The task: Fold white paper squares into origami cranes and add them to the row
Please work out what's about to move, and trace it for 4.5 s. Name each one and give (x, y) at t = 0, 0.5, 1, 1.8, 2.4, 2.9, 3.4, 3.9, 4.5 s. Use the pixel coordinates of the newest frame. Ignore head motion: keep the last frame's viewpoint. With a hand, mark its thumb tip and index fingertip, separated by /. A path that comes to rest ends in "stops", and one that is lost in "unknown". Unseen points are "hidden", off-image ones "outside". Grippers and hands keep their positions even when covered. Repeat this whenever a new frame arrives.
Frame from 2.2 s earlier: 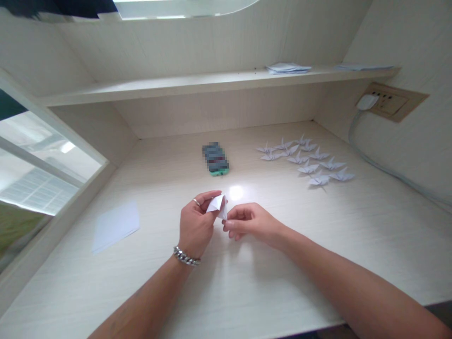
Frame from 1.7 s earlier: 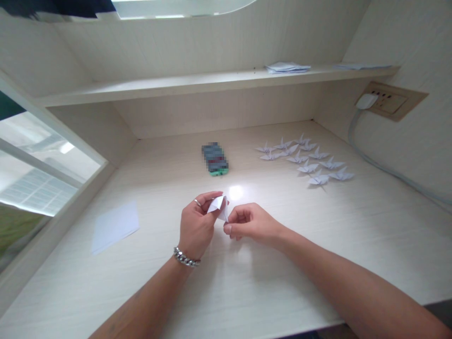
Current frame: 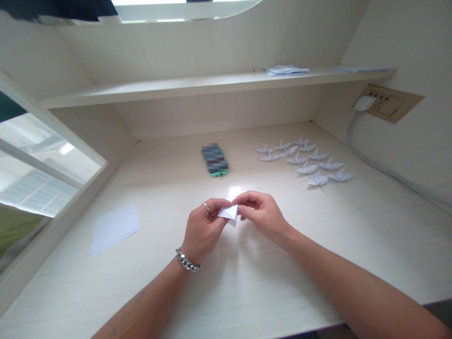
partly folded white origami paper: (230, 214) (231, 211) (233, 207) (232, 209) (232, 209) (235, 218) (235, 219) (236, 226) (237, 222)
left hand: (233, 213)/(232, 206) (233, 204)/(232, 209) (229, 202)/(231, 203) (232, 204)/(230, 207) (235, 209)/(233, 208) (239, 215)/(234, 217) (240, 215)/(235, 218) (240, 220)/(236, 229) (241, 219)/(237, 225)
right hand: (236, 209)/(232, 205) (233, 207)/(234, 208) (233, 205)/(235, 206) (234, 203)/(233, 208) (233, 204)/(231, 209) (232, 210)/(230, 212) (231, 210)/(229, 210) (231, 210)/(230, 214) (236, 199)/(231, 210)

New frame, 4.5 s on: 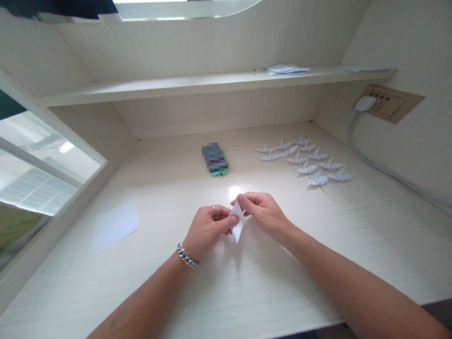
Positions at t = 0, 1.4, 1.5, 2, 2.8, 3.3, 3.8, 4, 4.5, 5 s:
partly folded white origami paper: (237, 221) (235, 206) (235, 206) (236, 203) (237, 201) (233, 206) (239, 199) (233, 205) (241, 198) (232, 211)
left hand: (241, 218)/(237, 224) (238, 211)/(231, 200) (239, 212)/(231, 200) (240, 215)/(232, 198) (246, 221)/(242, 232) (240, 211)/(241, 226) (237, 211)/(240, 223) (235, 208)/(236, 223) (242, 220)/(240, 229) (228, 208)/(228, 206)
right hand: (236, 199)/(231, 209) (233, 204)/(232, 206) (233, 203)/(232, 205) (235, 199)/(234, 201) (235, 199)/(236, 200) (230, 205)/(231, 211) (237, 195)/(237, 197) (231, 203)/(231, 206) (238, 195)/(238, 196) (235, 198)/(228, 206)

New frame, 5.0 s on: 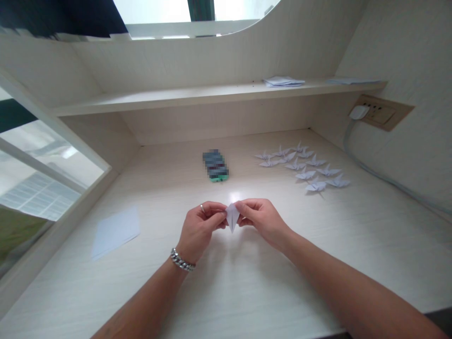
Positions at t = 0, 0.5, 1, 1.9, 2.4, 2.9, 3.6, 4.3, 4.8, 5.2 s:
partly folded white origami paper: (232, 216) (230, 215) (228, 216) (230, 220) (234, 216) (235, 223) (230, 211) (230, 220) (226, 214) (223, 214)
left hand: (229, 213)/(229, 212) (230, 212)/(224, 203) (230, 210)/(229, 218) (229, 217)/(231, 222) (227, 213)/(228, 215) (225, 219)/(230, 223) (224, 207)/(223, 210) (228, 216)/(230, 220) (222, 209)/(223, 211) (222, 208)/(224, 211)
right hand: (236, 203)/(229, 211) (232, 213)/(236, 205) (230, 214)/(234, 220) (234, 217)/(233, 221) (235, 212)/(233, 216) (237, 220)/(236, 223) (240, 209)/(238, 213) (234, 214)/(234, 218) (232, 208)/(229, 212) (227, 209)/(226, 211)

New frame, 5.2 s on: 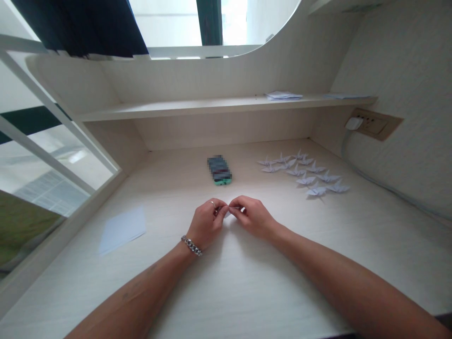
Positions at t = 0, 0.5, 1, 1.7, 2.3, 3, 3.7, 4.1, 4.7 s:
partly folded white origami paper: (227, 213) (229, 209) (228, 208) (230, 203) (232, 204) (232, 204) (232, 204) (231, 204) (233, 215)
left hand: (226, 207)/(228, 210) (227, 204)/(228, 208) (226, 204)/(227, 207) (229, 203)/(226, 205) (237, 216)/(231, 209) (237, 217)/(230, 210) (231, 211)/(227, 208) stops
right hand: (231, 208)/(230, 210) (232, 206)/(231, 209) (232, 205)/(233, 208) (234, 199)/(237, 198) (232, 207)/(233, 202) (235, 208)/(235, 208) (228, 219)/(231, 209) (232, 209)/(233, 205) (231, 208)/(232, 209)

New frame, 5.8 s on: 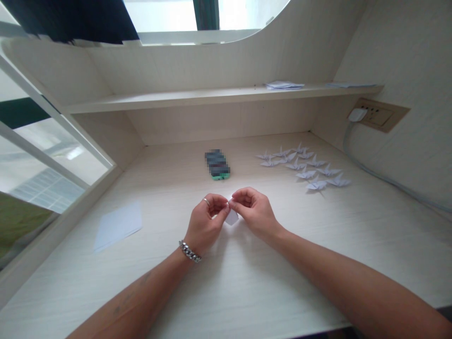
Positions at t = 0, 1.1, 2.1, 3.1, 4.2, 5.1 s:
partly folded white origami paper: (232, 215) (224, 212) (224, 209) (224, 209) (225, 207) (227, 207)
left hand: (232, 207)/(227, 205) (225, 201)/(224, 205) (224, 200)/(217, 208) (220, 193)/(219, 207) (221, 199)/(221, 195) (225, 201)/(224, 194)
right hand: (229, 204)/(233, 200) (222, 211)/(229, 218) (222, 214)/(230, 220) (226, 203)/(229, 218) (228, 208)/(223, 198) (227, 206)/(226, 198)

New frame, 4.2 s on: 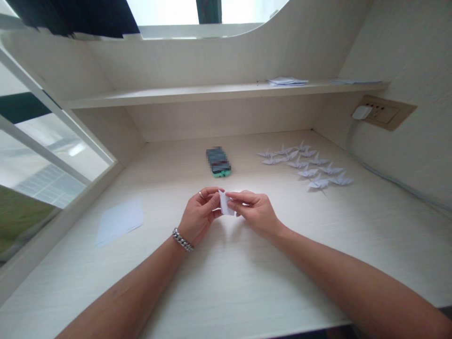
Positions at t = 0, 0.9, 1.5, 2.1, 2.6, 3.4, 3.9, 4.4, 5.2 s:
left hand: (222, 196)/(222, 192) (226, 198)/(225, 191) (226, 199)/(223, 197) (220, 196)/(217, 193) (228, 198)/(224, 209) (230, 200)/(228, 208) (235, 205)/(233, 203) (230, 200)/(226, 209) (230, 201)/(224, 210)
right hand: (228, 205)/(224, 195) (228, 203)/(227, 195) (228, 201)/(228, 204) (226, 206)/(233, 214) (227, 206)/(232, 215) (228, 201)/(232, 205) (228, 200)/(232, 209) (225, 203)/(231, 212) (222, 208)/(230, 215)

